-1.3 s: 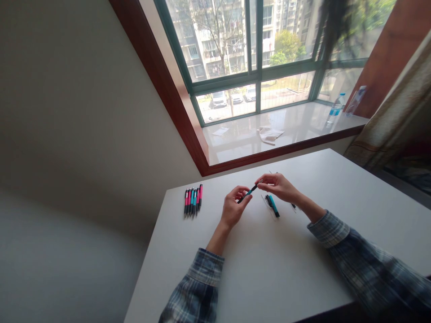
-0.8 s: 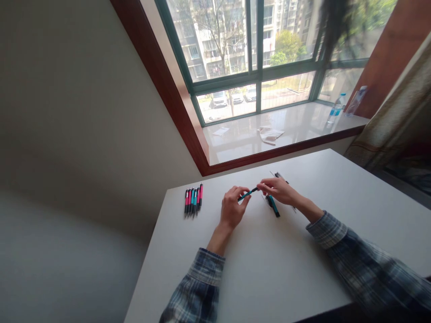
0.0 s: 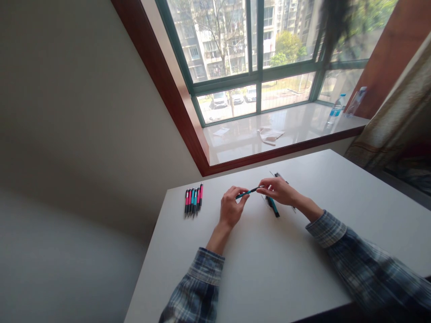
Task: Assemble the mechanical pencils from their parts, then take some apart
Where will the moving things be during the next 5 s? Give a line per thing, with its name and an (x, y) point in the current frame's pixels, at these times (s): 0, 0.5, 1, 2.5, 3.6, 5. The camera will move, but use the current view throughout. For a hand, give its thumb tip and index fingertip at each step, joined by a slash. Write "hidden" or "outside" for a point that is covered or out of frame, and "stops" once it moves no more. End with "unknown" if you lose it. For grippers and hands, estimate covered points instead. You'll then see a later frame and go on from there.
teal mechanical pencil with black grip: (247, 193) (247, 194) (247, 194) (248, 195) (238, 187) (215, 185)
left hand: (248, 195)/(250, 193) (249, 196)/(250, 195) (249, 196)/(250, 195) (250, 197)/(252, 196) (230, 180)/(234, 180) (217, 189)/(215, 177)
right hand: (257, 191)/(260, 193) (258, 189)/(263, 196) (257, 191)/(260, 193) (257, 193)/(263, 199) (249, 191)/(252, 200) (257, 185)/(258, 188)

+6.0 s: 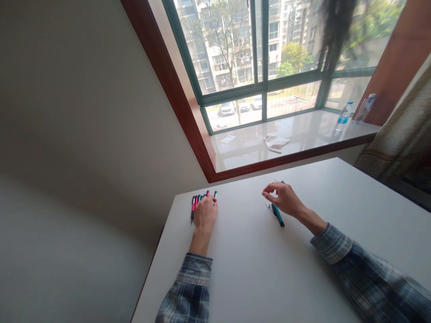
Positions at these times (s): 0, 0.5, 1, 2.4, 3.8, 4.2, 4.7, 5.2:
black pencil grip section: hidden hidden hidden (270, 204) (259, 204) (254, 202) (252, 202) (256, 203)
left hand: (215, 202)/(216, 203) (210, 202)/(212, 202) (209, 203)/(211, 203) (247, 204)/(249, 206) (262, 207)/(263, 203) (255, 205)/(258, 201) stops
right hand: (264, 193)/(264, 196) (263, 194)/(263, 197) (263, 194)/(263, 197) (270, 199)/(269, 198) (261, 201)/(262, 200) (267, 198)/(266, 197) (265, 196)/(264, 196) (264, 200)/(262, 199)

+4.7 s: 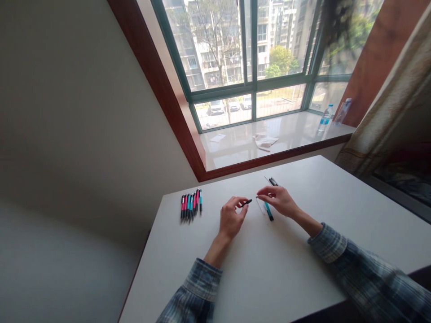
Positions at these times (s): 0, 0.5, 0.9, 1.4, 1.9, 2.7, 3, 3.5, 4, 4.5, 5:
black pencil grip section: (246, 203) (249, 203) (250, 204) (249, 204) (250, 204) (249, 203) (248, 201) (244, 208) (247, 210) (244, 216) (245, 211)
teal pencil barrel: (269, 211) (269, 211) (269, 211) (269, 211) (269, 211) (269, 211) (269, 211) (269, 211) (272, 212) (265, 209) (256, 205)
small metal pencil tip: (257, 197) (257, 201) (257, 202) (256, 202) (257, 202) (257, 202) (254, 205) (246, 213) (250, 214) hidden hidden
left hand: (248, 205)/(250, 201) (250, 206)/(252, 203) (251, 206)/(253, 203) (251, 206)/(253, 203) (252, 207)/(253, 204) (251, 205)/(251, 201) (247, 200)/(244, 192) (245, 200)/(242, 194) (248, 203)/(246, 196) (247, 208)/(256, 205) (259, 207)/(260, 208)
right hand: (258, 196)/(257, 196) (257, 200)/(256, 199) (257, 199)/(258, 203) (257, 200)/(258, 203) (258, 201)/(259, 204) (257, 200)/(259, 206) (255, 205)/(256, 208) (267, 200)/(265, 198) (268, 203)/(267, 203) (263, 198)/(263, 198) (261, 199)/(258, 197)

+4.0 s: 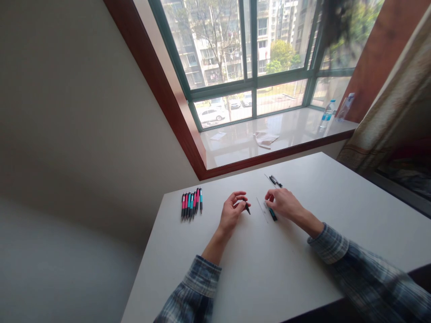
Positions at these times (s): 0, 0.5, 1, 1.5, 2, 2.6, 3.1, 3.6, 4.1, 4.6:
teal pencil barrel: (271, 212) (264, 210) (255, 206) (249, 203) (252, 203) (255, 206) (254, 206) (248, 200) stops
left hand: (247, 202)/(246, 195) (247, 207)/(256, 204) (259, 206)/(260, 208) (254, 202)/(255, 202) (255, 206)/(256, 205) (257, 209)/(259, 209) (256, 209)/(258, 209) (252, 204)/(253, 205) stops
right hand: (268, 201)/(267, 202) (263, 197)/(263, 197) (260, 198)/(258, 196) (265, 213)/(263, 211) (262, 205)/(263, 208) (259, 198)/(258, 199) (258, 200)/(257, 201) (264, 201)/(262, 199) (268, 201)/(262, 200) (269, 198)/(260, 193)

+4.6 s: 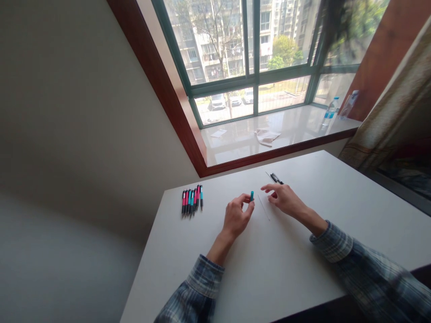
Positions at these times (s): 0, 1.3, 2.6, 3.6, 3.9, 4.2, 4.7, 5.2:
teal pencil barrel: (252, 197) (233, 196) (229, 195) (240, 200) (241, 200) (242, 200) (232, 196) (239, 199)
thin pencil lead tube: (264, 207) (252, 195) (242, 197) (250, 197) (251, 197) (251, 200) (246, 199) (255, 186)
left hand: (254, 202)/(255, 202) (237, 198)/(241, 201) (243, 193)/(241, 195) (249, 204)/(249, 206) (249, 204)/(249, 207) (250, 204)/(249, 206) (247, 194)/(245, 197) (245, 201)/(249, 201)
right hand: (270, 196)/(261, 190) (250, 193)/(251, 196) (250, 201)/(247, 200) (254, 192)/(252, 187) (253, 195)/(252, 190) (252, 198)/(251, 193) (248, 205)/(248, 202) (255, 192)/(255, 188)

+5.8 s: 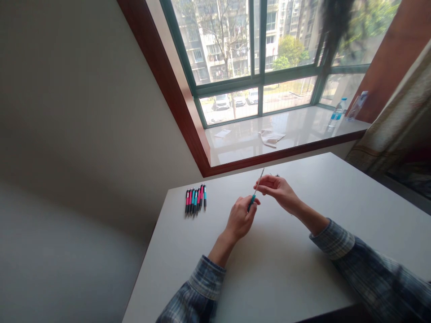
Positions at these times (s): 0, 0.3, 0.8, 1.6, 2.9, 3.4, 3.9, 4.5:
black pencil grip section: hidden hidden hidden (231, 199) hidden (234, 188) stops
thin pencil lead tube: (259, 181) (256, 185) (253, 188) (252, 183) (249, 187) (249, 186) (244, 191) (244, 193)
left hand: (256, 202)/(261, 206) (258, 200)/(262, 204) (257, 198)/(260, 200) (231, 184)/(228, 178) (245, 188)/(242, 195) (240, 187)/(237, 188) (231, 182)/(231, 184) (235, 184)/(235, 186)
right hand: (258, 188)/(257, 186) (256, 193)/(255, 192) (254, 196)/(250, 195) (253, 192)/(253, 189) (250, 195)/(249, 194) (251, 195)/(250, 194) (253, 198)/(249, 197) (252, 200)/(250, 198)

